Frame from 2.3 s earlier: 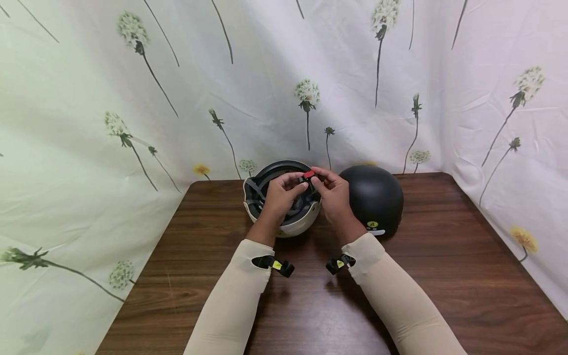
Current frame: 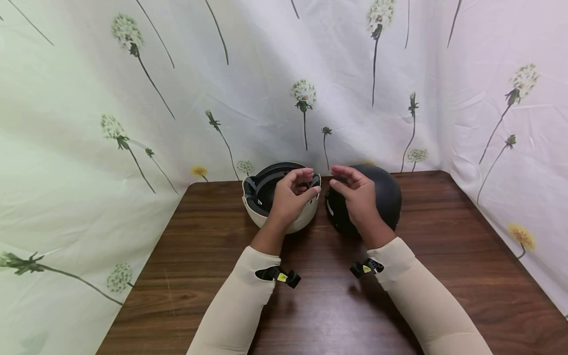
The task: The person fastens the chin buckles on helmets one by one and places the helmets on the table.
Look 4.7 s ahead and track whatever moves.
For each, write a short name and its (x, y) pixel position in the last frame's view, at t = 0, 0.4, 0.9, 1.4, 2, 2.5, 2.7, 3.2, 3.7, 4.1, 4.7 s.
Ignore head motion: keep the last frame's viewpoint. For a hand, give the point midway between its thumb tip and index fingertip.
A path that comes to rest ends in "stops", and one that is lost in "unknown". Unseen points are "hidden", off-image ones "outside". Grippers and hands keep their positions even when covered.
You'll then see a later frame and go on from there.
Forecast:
black helmet: (366, 200) (366, 200) (366, 200) (366, 200) (366, 200) (366, 200) (366, 200) (366, 200) (366, 200) (370, 199) (377, 196)
left hand: (305, 179) (318, 190) (334, 206) (341, 212) (334, 214) stops
right hand: (320, 174) (333, 180) (352, 188) (375, 194) (396, 196) (392, 198) (392, 200) (387, 202) (384, 203) (388, 201) (391, 201)

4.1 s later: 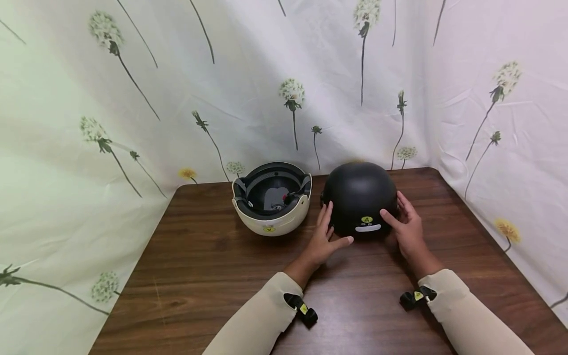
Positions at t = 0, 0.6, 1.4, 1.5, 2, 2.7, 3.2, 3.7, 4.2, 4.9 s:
right hand: (378, 200) (381, 200) (380, 203) (380, 204) (378, 206) (379, 204) (374, 206) (374, 206) (373, 207) (369, 211)

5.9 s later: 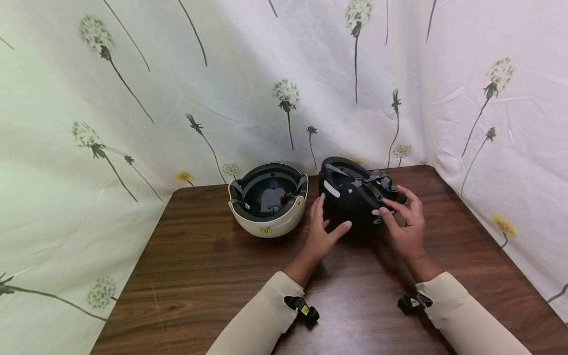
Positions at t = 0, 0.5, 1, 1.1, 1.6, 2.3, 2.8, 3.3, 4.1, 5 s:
left hand: (324, 206) (324, 206) (323, 204) (323, 204) (319, 204) (316, 202) (315, 200) (320, 203) (317, 203) (331, 186)
right hand: (372, 205) (383, 196) (384, 197) (384, 197) (382, 201) (383, 201) (385, 200) (388, 198) (392, 198) (397, 195)

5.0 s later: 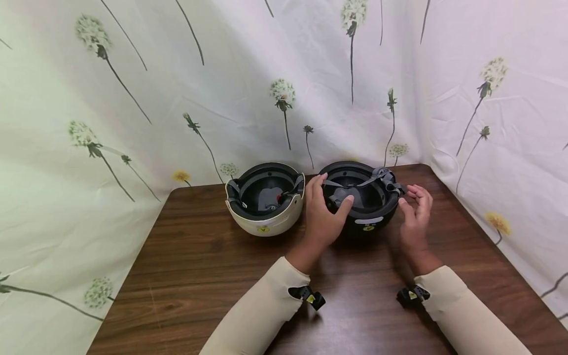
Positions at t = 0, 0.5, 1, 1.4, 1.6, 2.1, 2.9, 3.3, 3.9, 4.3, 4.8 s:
left hand: (327, 185) (337, 173) (345, 167) (350, 175) (352, 181) (353, 188) (347, 184) (345, 181) (347, 181) (348, 182) (345, 177)
right hand: (393, 193) (396, 187) (399, 176) (393, 180) (392, 182) (392, 181) (391, 182) (390, 182) (391, 183) (392, 180) (387, 175)

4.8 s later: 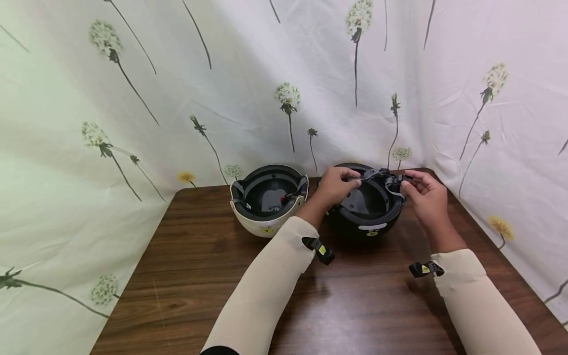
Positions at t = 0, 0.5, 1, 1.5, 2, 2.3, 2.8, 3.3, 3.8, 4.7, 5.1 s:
left hand: (349, 179) (346, 177) (345, 174) (346, 172) (342, 173) (351, 177) (348, 174) (338, 170) (351, 185) (345, 189) (341, 188)
right hand: (390, 178) (380, 175) (367, 179) (355, 183) (356, 184) (353, 191) (356, 194) (357, 190) (355, 191) (358, 196) (357, 191)

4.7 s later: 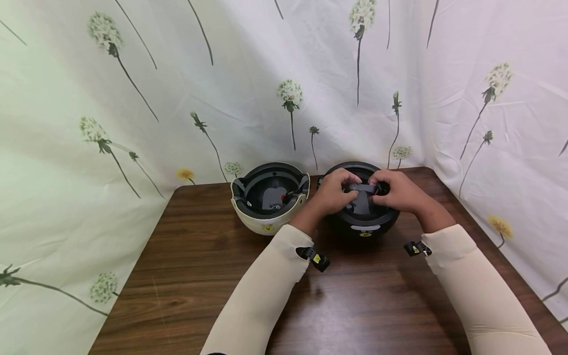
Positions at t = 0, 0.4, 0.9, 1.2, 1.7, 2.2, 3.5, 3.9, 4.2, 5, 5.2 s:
right hand: (359, 194) (359, 189) (354, 195) (357, 192) (355, 189) (353, 189) (359, 181) stops

